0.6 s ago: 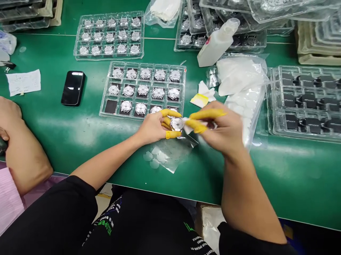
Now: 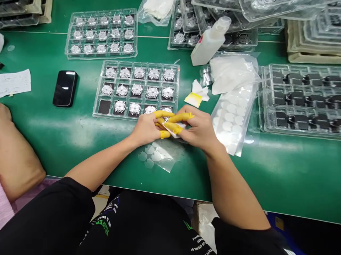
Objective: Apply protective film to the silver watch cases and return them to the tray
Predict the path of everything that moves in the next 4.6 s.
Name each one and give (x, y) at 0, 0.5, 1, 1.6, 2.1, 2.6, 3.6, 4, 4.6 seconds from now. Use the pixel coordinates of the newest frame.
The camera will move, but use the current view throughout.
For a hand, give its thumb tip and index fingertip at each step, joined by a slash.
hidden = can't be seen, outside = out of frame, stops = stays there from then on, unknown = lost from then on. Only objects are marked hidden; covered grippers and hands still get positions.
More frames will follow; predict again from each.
silver watch case: (166, 122) (166, 120) (169, 115) (173, 120) (175, 123) (170, 119) stops
white wiping cloth: (175, 130) (178, 127) (201, 110) stops
clear protective film sheet: (161, 152) (162, 150) (168, 142) (169, 146) stops
left hand: (172, 136)/(174, 117) (174, 134)/(173, 113) (177, 128)/(171, 107) (176, 132)/(175, 111) (177, 135)/(177, 114) (173, 132)/(174, 112) stops
right hand: (173, 123)/(173, 124) (171, 120)/(172, 121) (182, 122)/(179, 113) (182, 122)/(181, 121) (190, 111)/(192, 119) (172, 119)/(175, 119) (172, 118)/(175, 119) (171, 118)/(176, 119) (185, 107)/(190, 106)

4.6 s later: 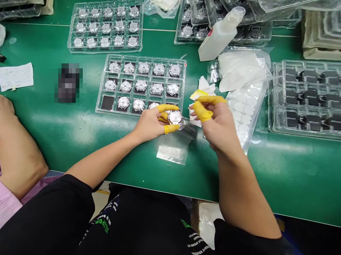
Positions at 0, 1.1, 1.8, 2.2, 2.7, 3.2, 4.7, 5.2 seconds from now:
silver watch case: (175, 117) (175, 119) (174, 120) (175, 120) (149, 93) (107, 101) stops
silver watch case: (173, 89) (173, 89) (173, 89) (173, 89) hidden hidden (176, 117) (173, 112)
white wiping cloth: (195, 117) (195, 117) (195, 117) (195, 117) hidden hidden (197, 114) (248, 25)
clear protective film sheet: (175, 145) (170, 148) (168, 150) (168, 151) (168, 150) (164, 149) (174, 144) (176, 138)
left hand: (176, 130)/(178, 110) (175, 131)/(178, 111) (174, 132)/(179, 113) (173, 133)/(180, 114) (177, 129)/(178, 125) (178, 130)/(180, 127) (175, 129)/(177, 110) (178, 125)/(174, 106)
right hand: (191, 104)/(196, 103) (179, 109)/(182, 120) (168, 125)/(177, 119) (165, 128)/(176, 120) (146, 93)/(150, 84) (135, 78)/(137, 75) (192, 107)/(198, 106) (243, 21)/(250, 14)

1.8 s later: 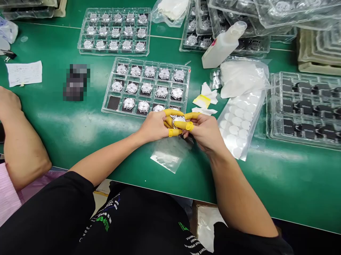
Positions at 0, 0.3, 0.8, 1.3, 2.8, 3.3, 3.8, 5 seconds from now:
silver watch case: (178, 122) (179, 121) (157, 94) (113, 100) stops
silver watch case: (177, 94) (177, 94) hidden hidden (179, 119) (177, 114) (178, 116) (178, 120)
white wiping cloth: (204, 111) (204, 111) hidden hidden (199, 117) (250, 37) hidden (191, 128)
clear protective film sheet: (170, 151) (171, 152) (170, 151) (167, 150) (177, 145) (179, 140) (177, 140) (175, 144)
left hand: (178, 133)/(183, 116) (177, 134)/(183, 117) (180, 131)/(181, 127) (182, 132)/(183, 129) (179, 131)/(181, 113) (182, 127)/(178, 109) (182, 128)/(180, 110) (178, 131)/(182, 113)
right hand: (173, 126)/(181, 121) (170, 129)/(180, 122) (154, 95)/(158, 86) (143, 80)/(144, 77) (195, 110)/(201, 109) (246, 33)/(253, 27) unknown

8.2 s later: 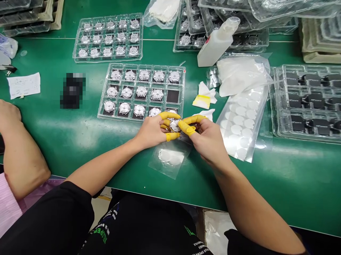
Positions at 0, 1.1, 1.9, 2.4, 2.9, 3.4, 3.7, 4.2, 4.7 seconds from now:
silver watch case: (175, 125) (175, 125) (178, 125) (168, 101) (170, 99) (171, 97) stops
silver watch case: (157, 94) (157, 94) (157, 94) (157, 94) (157, 94) (157, 95) (177, 97) (176, 128) (176, 124)
white wiping cloth: (207, 114) (207, 114) (207, 114) (207, 114) (207, 114) (207, 114) (207, 114) (207, 114) (199, 123)
left hand: (178, 138)/(180, 119) (178, 136)/(179, 118) (177, 139)/(182, 118) (181, 139)/(181, 120) (180, 138)/(181, 124) (179, 136)/(181, 126) (183, 137)/(180, 117) (178, 142)/(181, 124) (178, 136)/(178, 119)
right hand: (177, 123)/(181, 123) (177, 121)/(182, 128) (172, 128)/(180, 125) (167, 97)/(170, 92) (158, 94)/(163, 93) (153, 97)/(159, 92) (171, 96)/(180, 88) (169, 131)/(179, 113) (197, 119)/(196, 119)

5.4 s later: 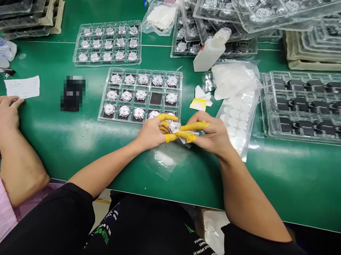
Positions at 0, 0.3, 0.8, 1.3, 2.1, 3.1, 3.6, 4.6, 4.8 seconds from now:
silver watch case: (174, 127) (173, 128) (175, 125) (178, 133) (173, 127) (173, 127) (176, 128) stops
white wiping cloth: (186, 137) (183, 135) (195, 124) (196, 118) stops
clear protective film sheet: (165, 159) (166, 160) (169, 153) (172, 160) (170, 159) (171, 159) (173, 157) (171, 160) (171, 161)
right hand: (174, 131)/(178, 130) (176, 131)/(179, 130) (191, 122)/(191, 113) (187, 130)/(184, 128) (178, 126)/(179, 126) (179, 125)/(180, 125) (193, 115)/(194, 112) (182, 130)/(182, 129) (182, 129)/(182, 129)

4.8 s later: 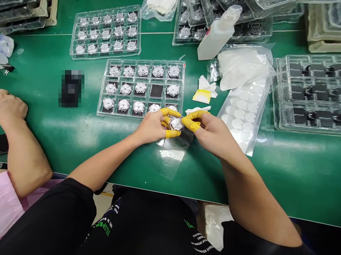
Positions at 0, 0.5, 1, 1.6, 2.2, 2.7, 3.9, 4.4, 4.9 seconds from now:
clear protective film sheet: (172, 155) (171, 156) (171, 155) (172, 155) (172, 156) (172, 156) (176, 149) (173, 153) (168, 153)
yellow and white pad: (202, 96) (202, 96) (202, 96) (202, 96) (202, 96) (202, 96) (215, 96) (194, 116) (184, 123)
right hand: (183, 123)/(183, 122) (183, 122)/(183, 122) (184, 122)/(184, 123) (185, 124)/(185, 124) (186, 125)/(186, 126) (185, 124)/(185, 128) (210, 102)/(220, 105) (186, 116)/(195, 118) (179, 128)/(183, 127)

